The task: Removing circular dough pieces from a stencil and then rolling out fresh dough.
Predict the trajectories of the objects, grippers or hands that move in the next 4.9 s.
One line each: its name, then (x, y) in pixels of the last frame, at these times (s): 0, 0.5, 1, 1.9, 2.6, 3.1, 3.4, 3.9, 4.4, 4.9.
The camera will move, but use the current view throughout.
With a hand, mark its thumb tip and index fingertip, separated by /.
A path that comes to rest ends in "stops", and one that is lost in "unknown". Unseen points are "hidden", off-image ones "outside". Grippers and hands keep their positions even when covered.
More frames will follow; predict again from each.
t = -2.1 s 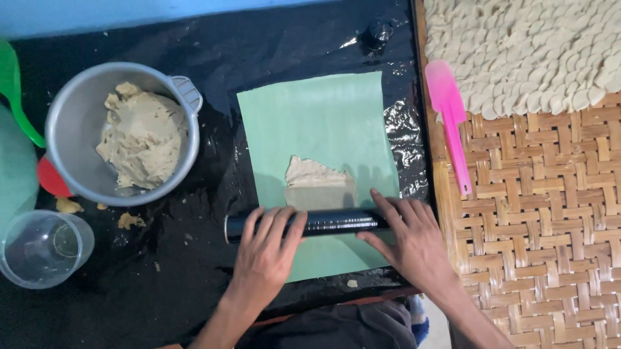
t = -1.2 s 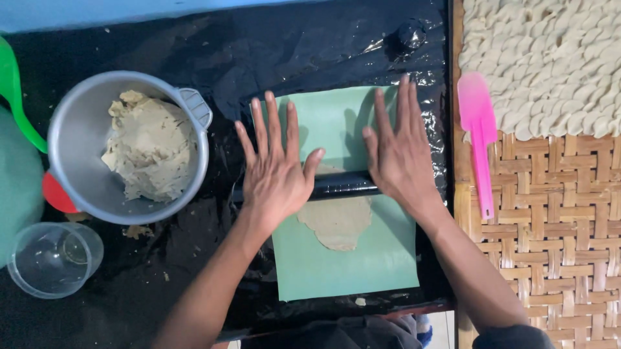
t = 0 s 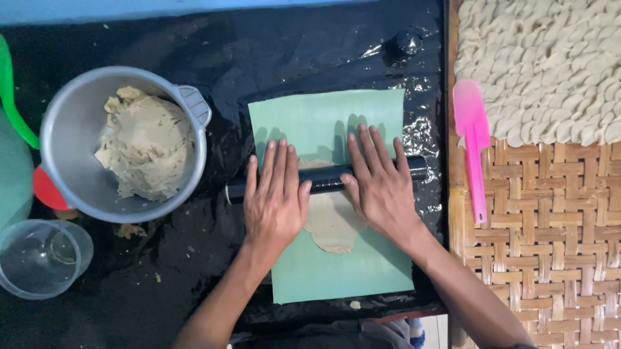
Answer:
black rolling pin: (327, 180) (328, 145) (323, 156) (322, 159) (330, 208) (322, 154) (322, 128) (314, 131) (311, 132) (329, 176)
light green plastic sheet: (334, 196) (334, 196) (334, 196) (334, 196) (334, 196) (334, 196) (334, 196) (340, 205) (323, 169) (331, 175)
flattened dough piece: (330, 206) (330, 206) (330, 206) (330, 206) (330, 206) (330, 206) (330, 206) (330, 206) (312, 168) (318, 177)
left hand: (307, 183)/(290, 148) (307, 99)/(280, 57) (304, 174)/(297, 137) (308, 136)/(283, 93) (307, 248)/(295, 213) (299, 145)/(275, 107) (289, 83)/(256, 49) (297, 151)/(289, 118) (294, 152)/(283, 123) (317, 197)/(295, 150)
right hand: (344, 175)/(353, 135) (341, 87)/(346, 68) (331, 96)/(345, 89) (342, 120)/(350, 76) (351, 229)/(372, 183) (330, 131)/(339, 90) (337, 72)/(345, 53) (319, 99)/(325, 93) (316, 81)/(322, 45) (348, 175)/(373, 131)

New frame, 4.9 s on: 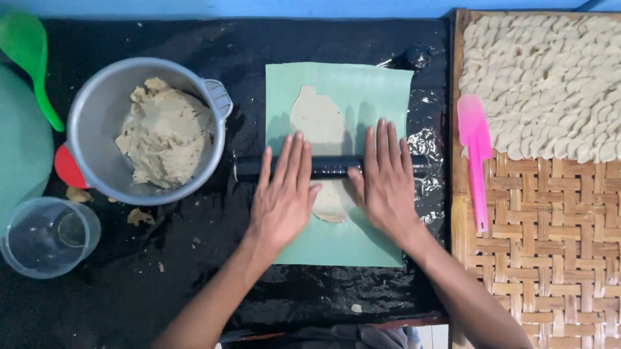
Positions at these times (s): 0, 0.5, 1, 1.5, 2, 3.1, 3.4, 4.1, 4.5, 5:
black rolling pin: (332, 167) (333, 172) (331, 210) (335, 199) (331, 220) (333, 206) (328, 230) (325, 225) (325, 188) (326, 213)
left hand: (320, 187)/(302, 141) (305, 143)/(283, 113) (302, 231)/(289, 194) (307, 217)/(305, 184) (317, 234)/(304, 188) (322, 199)/(303, 155) (312, 251)/(299, 208) (312, 243)/(301, 207) (313, 168)/(300, 133) (312, 213)/(296, 179)
right hand: (350, 167)/(374, 128) (364, 135)/(382, 102) (368, 227)/(390, 190) (376, 201)/(385, 172) (372, 218)/(378, 186) (367, 189)/(371, 156) (361, 246)/(374, 209) (360, 236)/(371, 202) (368, 163)/(377, 136) (363, 211)/(379, 176)

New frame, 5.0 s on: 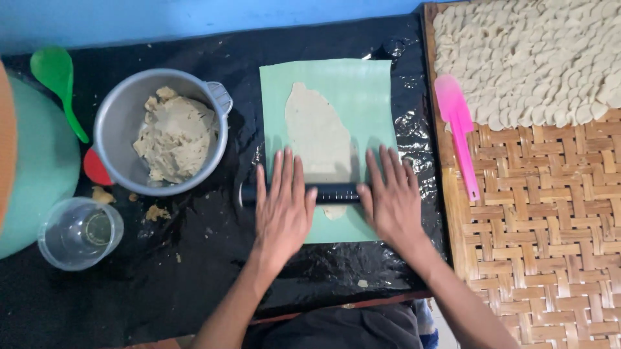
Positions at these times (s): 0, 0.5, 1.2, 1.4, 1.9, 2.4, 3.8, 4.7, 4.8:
black rolling pin: (328, 194) (323, 216) (242, 172) (249, 170) stops
pink spatula: (457, 132) (451, 130) (444, 129) (289, 167) (145, 199) (136, 180) (207, 183) (320, 217) (315, 216)
small lump of dough: hidden hidden hidden hidden hidden hidden (240, 127) (370, 201) (371, 202)
left hand: (312, 188)/(296, 157) (303, 242)/(288, 214) (266, 204)/(239, 182) (295, 201)/(283, 175) (129, 194)/(133, 205) (129, 175)/(134, 188) (195, 172)/(199, 186) (301, 233)/(335, 203) (296, 232)/(331, 204)
right hand: (360, 184)/(373, 150) (449, 174)/(478, 153) (448, 172)/(451, 167) (319, 210)/(317, 200) (225, 132)/(244, 89) (218, 142)/(246, 100) (276, 196)/(281, 160) (387, 235)/(410, 207) (387, 235)/(410, 207)

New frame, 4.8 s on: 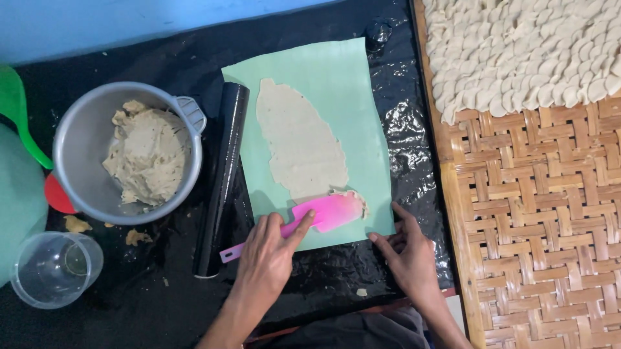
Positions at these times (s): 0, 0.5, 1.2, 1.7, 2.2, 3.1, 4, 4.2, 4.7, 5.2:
black rolling pin: (221, 180) (221, 180) (221, 180) (221, 180) (221, 180) (225, 179) (312, 219) (313, 214) (316, 180) (311, 184)
pink spatula: (296, 223) (304, 230) (319, 249) (314, 241) (284, 227) (127, 185) stops
small lump of dough: (355, 202) (359, 204) (351, 203) (352, 205) (325, 212) stops
left hand: (276, 243)/(310, 211) (299, 250)/(303, 219) (312, 261)/(311, 242) (306, 267)/(304, 226) (291, 249)/(282, 209) (234, 212)/(201, 193) (299, 239)/(304, 199) (322, 222)/(301, 179) (320, 146)/(296, 112) (315, 203)/(310, 169)
right hand: (372, 237)/(395, 205) (371, 237)/(397, 207) (367, 240)/(396, 205) (366, 240)/(394, 206) (365, 243)/(393, 209) (375, 241)/(387, 214) (357, 204)/(366, 169) (356, 188)/(364, 154) (370, 112)/(388, 85) (362, 141)/(378, 116)

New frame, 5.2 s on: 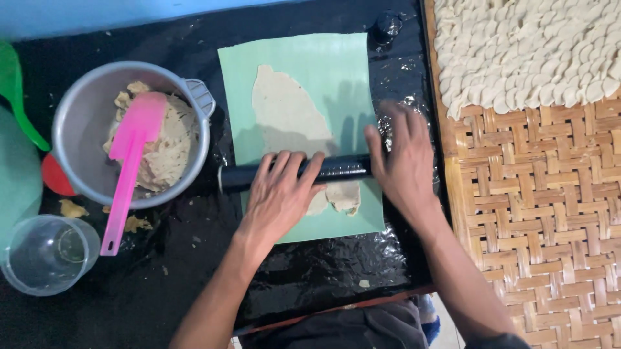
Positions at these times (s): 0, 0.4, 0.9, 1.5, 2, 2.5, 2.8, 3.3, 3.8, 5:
black rolling pin: (315, 171) (317, 201) (321, 230) (306, 214) (298, 208) (295, 207) (294, 207) (300, 214) (315, 223) (314, 222)
left hand: (321, 189)/(318, 154) (328, 217)/(315, 173) (312, 257)/(315, 228) (302, 235)/(285, 204) (294, 231)/(276, 202) (291, 229)/(273, 202) (290, 229)/(272, 203) (297, 234)/(279, 205) (318, 236)/(307, 202) (304, 236)/(304, 209)
right hand: (372, 127)/(389, 102) (365, 184)/(385, 147) (371, 245)/(380, 212) (373, 231)/(375, 215) (362, 238)/(366, 223) (356, 201)/(361, 194) (359, 198)/(357, 200) (405, 161)/(400, 152) (367, 198)/(370, 162) (368, 224)/(379, 190)

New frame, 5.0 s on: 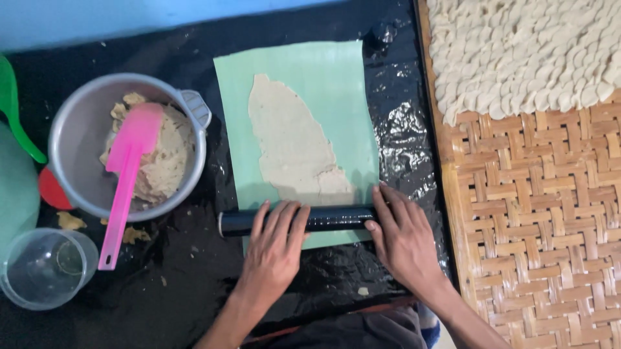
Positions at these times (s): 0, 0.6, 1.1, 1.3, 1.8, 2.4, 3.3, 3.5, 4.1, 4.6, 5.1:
black rolling pin: (314, 219) (319, 179) (315, 202) (322, 192) (324, 158) (325, 186) (329, 125) (327, 124) (330, 150) (332, 165) (325, 124)
left hand: (305, 233)/(304, 207) (325, 153)/(301, 110) (313, 220)/(303, 188) (322, 200)/(302, 161) (333, 120)/(303, 78) (321, 203)/(310, 177) (323, 68)/(284, 19) (317, 59)/(289, 22) (320, 169)/(311, 134) (326, 178)/(303, 137) (323, 78)/(288, 27)
right hand: (369, 221)/(379, 186) (361, 140)/(377, 102) (353, 204)/(377, 161) (350, 191)/(367, 153) (361, 109)/(376, 72) (372, 155)/(382, 127) (341, 74)/(358, 32) (331, 65)/(342, 19) (363, 101)/(370, 66) (353, 163)/(364, 126) (351, 64)/(370, 23)

